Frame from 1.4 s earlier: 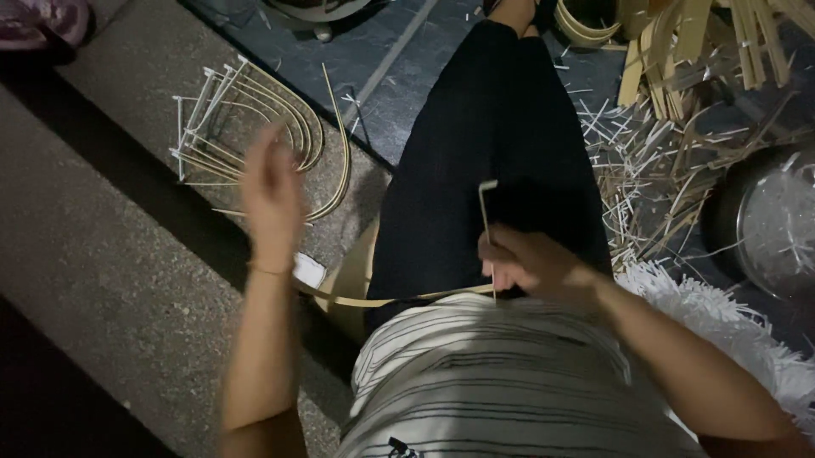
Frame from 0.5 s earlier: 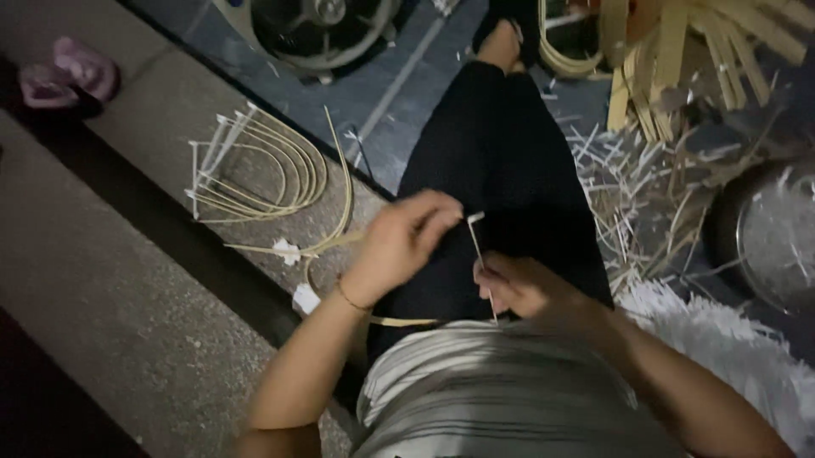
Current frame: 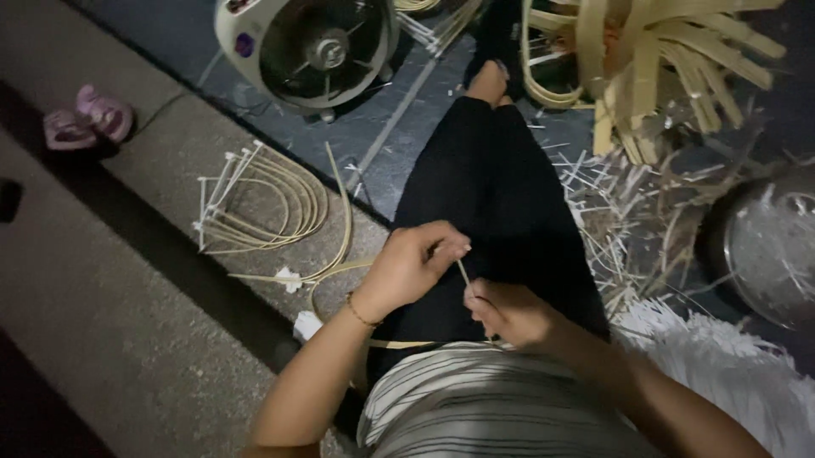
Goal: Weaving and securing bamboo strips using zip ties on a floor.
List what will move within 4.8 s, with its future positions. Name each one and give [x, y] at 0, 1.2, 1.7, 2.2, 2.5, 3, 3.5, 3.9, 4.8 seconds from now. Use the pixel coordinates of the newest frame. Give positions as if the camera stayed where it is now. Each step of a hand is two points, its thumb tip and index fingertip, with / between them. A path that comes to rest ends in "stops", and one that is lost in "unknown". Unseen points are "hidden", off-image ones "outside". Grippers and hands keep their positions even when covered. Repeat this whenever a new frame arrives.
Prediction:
short bamboo strip with bent ends: [467, 282] [471, 283] [456, 281] [473, 288] [476, 292] [481, 307] [484, 305] [485, 300] [486, 239]
long curved bamboo strip: [313, 290] [343, 261] [375, 296] [405, 329] [324, 284] [325, 298] [328, 295] [326, 298] [326, 290]
white plastic tie strip: hidden hidden [539, 212] [560, 126] [465, 220] [526, 198] [529, 213] [544, 251] [548, 273]
left hand: [462, 249]/[463, 244] [451, 229]/[445, 220] [446, 229]/[436, 220] [449, 248]/[455, 234] [455, 253]/[458, 244] [462, 270]/[465, 259] [462, 266]/[464, 255] [467, 259]/[467, 248] [464, 237]/[467, 231]
right hand: [469, 300]/[469, 306] [649, 360]/[659, 362] [529, 239]/[529, 232] [672, 63]/[672, 54] [487, 233]/[483, 230] [487, 222]/[474, 219] [497, 227]/[479, 231] [501, 257]/[504, 248] [500, 256]/[501, 251]

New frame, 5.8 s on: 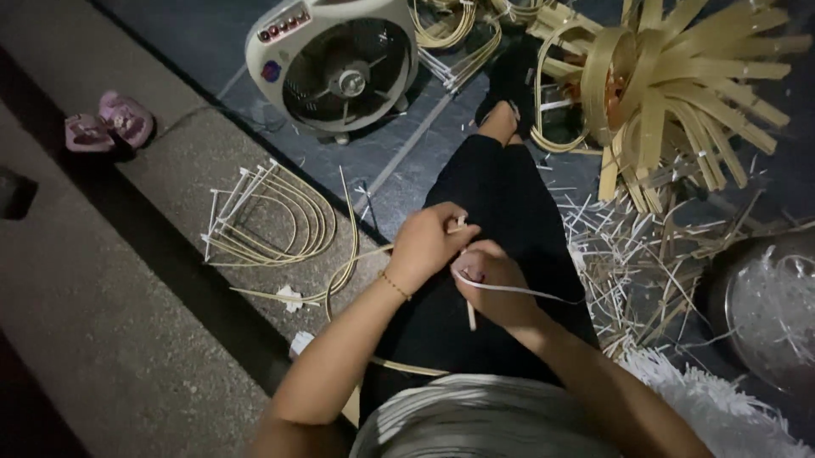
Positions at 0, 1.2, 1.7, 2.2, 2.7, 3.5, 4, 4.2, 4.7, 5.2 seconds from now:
short bamboo strip with bent ends: [467, 282] [457, 345] [456, 349] [455, 355] [453, 356] [458, 359] [454, 360] [457, 363] [460, 379] [449, 355]
long curved bamboo strip: [327, 303] [322, 320] [321, 324] [316, 331] [317, 337] [321, 336] [318, 342] [320, 342] [320, 354] [365, 386]
white plastic tie strip: [516, 290] [543, 327] [535, 336] [533, 311] [527, 265] [564, 269] [525, 250] [523, 237] [504, 271] [529, 288]
left hand: [476, 233]/[460, 220] [460, 291]/[459, 273] [462, 295]/[466, 284] [461, 304]/[459, 298] [455, 311]/[457, 304] [464, 313]/[461, 307] [462, 310]/[453, 307] [463, 317]/[450, 316] [477, 342]/[463, 329] [445, 313]/[450, 310]
right hand: [460, 270]/[463, 266] [485, 309]/[490, 299] [476, 310]/[478, 300] [475, 304]/[478, 296] [458, 304]/[465, 298] [478, 311]/[489, 314] [480, 313]/[482, 292] [475, 318]/[458, 296] [439, 286]/[453, 289] [464, 326]/[458, 320]

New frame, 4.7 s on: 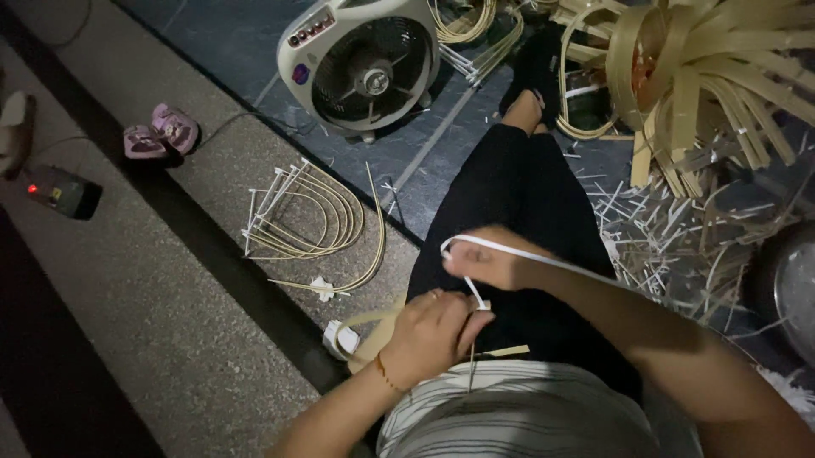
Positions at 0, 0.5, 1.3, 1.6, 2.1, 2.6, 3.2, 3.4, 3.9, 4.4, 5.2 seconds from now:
short bamboo strip with bent ends: [472, 356] [463, 335] [463, 335] [472, 338] [462, 334] [464, 327] [414, 338] [438, 321] [445, 315] [445, 307] [432, 220]
long curved bamboo strip: [337, 333] [382, 365] [337, 328] [334, 332] [380, 365] [377, 368] [280, 345] [314, 328] [325, 316] [316, 317] [328, 338]
white plastic tie strip: [516, 252] [542, 268] [589, 276] [477, 288] [566, 293] [560, 274] [553, 266] [500, 226] [473, 209] [483, 322] [463, 98]
left hand: [489, 320]/[474, 308] [457, 294]/[463, 292] [456, 297]/[468, 288] [467, 303]/[470, 302] [452, 295]/[455, 286] [455, 277]/[462, 270] [428, 289]/[414, 278] [450, 280]/[430, 269] [442, 262]/[441, 253] [442, 264]/[438, 258] [399, 169]/[399, 174]
right hand: [453, 270]/[466, 273] [479, 308]/[473, 304] [481, 306]/[481, 311] [475, 287]/[490, 287] [457, 308]/[454, 307] [473, 319]/[466, 307] [554, 300]/[546, 302] [480, 251]/[492, 279] [460, 280]/[467, 280] [523, 261]/[510, 268] [601, 191]/[588, 174]

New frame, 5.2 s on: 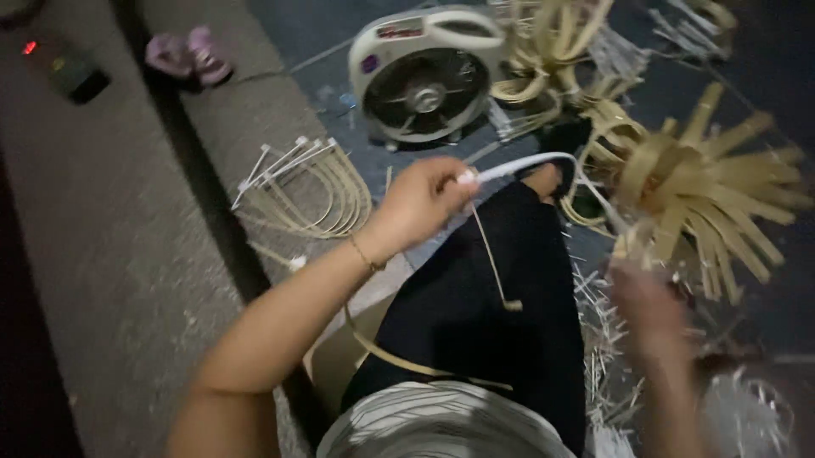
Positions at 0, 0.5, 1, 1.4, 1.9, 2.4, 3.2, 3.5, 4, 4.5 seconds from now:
short bamboo strip with bent ends: [490, 252] [526, 310] [553, 307] [560, 300] [541, 361] [532, 333] [573, 336] [581, 339] [575, 352] [593, 362]
long curved bamboo strip: [353, 328] [372, 344] [391, 342] [396, 340] [421, 359] [403, 362] [437, 349] [443, 348] [467, 348] [453, 349]
white plastic tie strip: [563, 156] [550, 284] [584, 332] [510, 305] [565, 369] [539, 302] [535, 280] [547, 284] [531, 312] [557, 304]
left hand: [479, 196]/[473, 200] [493, 280]/[501, 280] [506, 279]/[511, 276] [502, 269]/[491, 262] [483, 320]/[478, 309] [483, 299]/[474, 291] [505, 316]/[496, 305] [513, 309]/[511, 302] [526, 313]/[517, 313] [530, 316]/[527, 313]
right hand: [632, 280]/[622, 261] [542, 331]/[523, 308] [490, 329]/[490, 326] [522, 327]/[520, 328] [519, 301]/[494, 283] [522, 316]/[515, 322] [545, 276]/[530, 294] [558, 285]/[550, 295] [542, 320]/[523, 316] [567, 303]/[562, 311]

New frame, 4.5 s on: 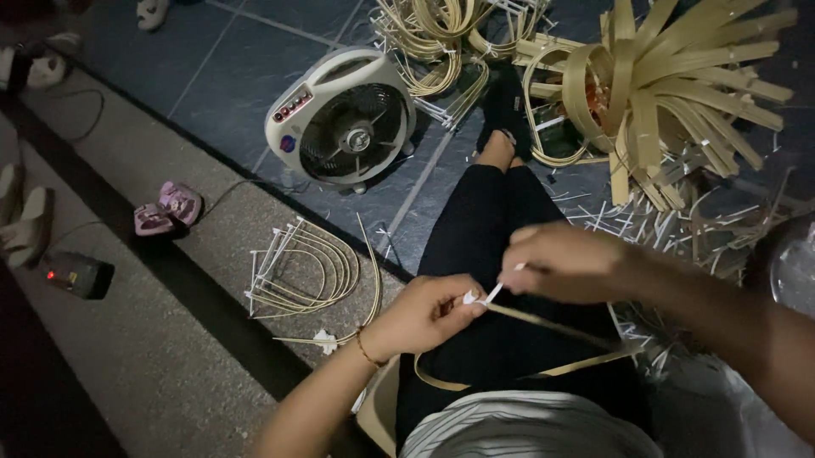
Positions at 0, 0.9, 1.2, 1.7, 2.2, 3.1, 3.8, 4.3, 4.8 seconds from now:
short bamboo strip with bent ends: [554, 327] [497, 300] [522, 328] [515, 311] [486, 286] [552, 340] [533, 293] [511, 292] [546, 339]
long curved bamboo strip: [419, 370] [372, 375] [392, 379] [407, 386] [383, 379] [409, 377] [403, 376] [387, 387] [399, 379]
white plastic tie strip: [502, 285] [437, 309] [514, 310] [482, 277] [474, 288] [558, 337] [472, 306] [525, 313] [508, 304]
left hand: [479, 308]/[478, 305] [439, 291]/[434, 283] [457, 305]/[452, 292] [447, 300]/[449, 288] [456, 288]/[451, 280] [470, 325]/[472, 316] [456, 291]/[457, 278] [450, 284]/[437, 278] [482, 338]/[478, 328]
right hand: [508, 282]/[512, 287] [456, 337]/[445, 326] [499, 279]/[476, 264] [474, 290]/[477, 290] [486, 315]/[488, 306] [481, 298]/[474, 303] [501, 334]/[484, 327] [623, 311]/[614, 308] [526, 312]/[530, 323]

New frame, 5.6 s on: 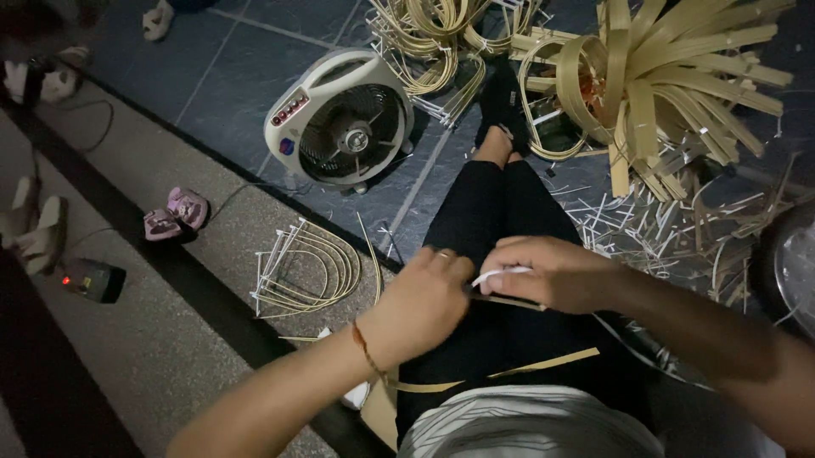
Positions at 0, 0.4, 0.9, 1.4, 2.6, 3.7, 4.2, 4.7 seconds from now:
short bamboo strip with bent ends: [507, 302] [521, 305] [525, 390] [536, 345] [537, 372] [525, 316] [477, 299] [529, 342]
long curved bamboo strip: [399, 385] [387, 376] [502, 365] [398, 383] [408, 385] [392, 382] stops
white plastic tie strip: [503, 271] [472, 324] [546, 341] [481, 296] [533, 321] [480, 345] [478, 300] [474, 321]
left hand: [459, 301]/[453, 299] [448, 295]/[453, 291] [473, 367]/[470, 348] [468, 343]/[473, 324] [469, 353]/[472, 335] [460, 312]/[450, 311] [441, 301]/[430, 300] [461, 340]/[467, 319]
right hand: [494, 278]/[485, 291] [491, 354]/[489, 359] [499, 318]/[499, 328] [498, 301]/[491, 311] [487, 309]/[487, 330] [492, 377]/[488, 381] [499, 310]/[490, 311] [492, 310]/[483, 308]

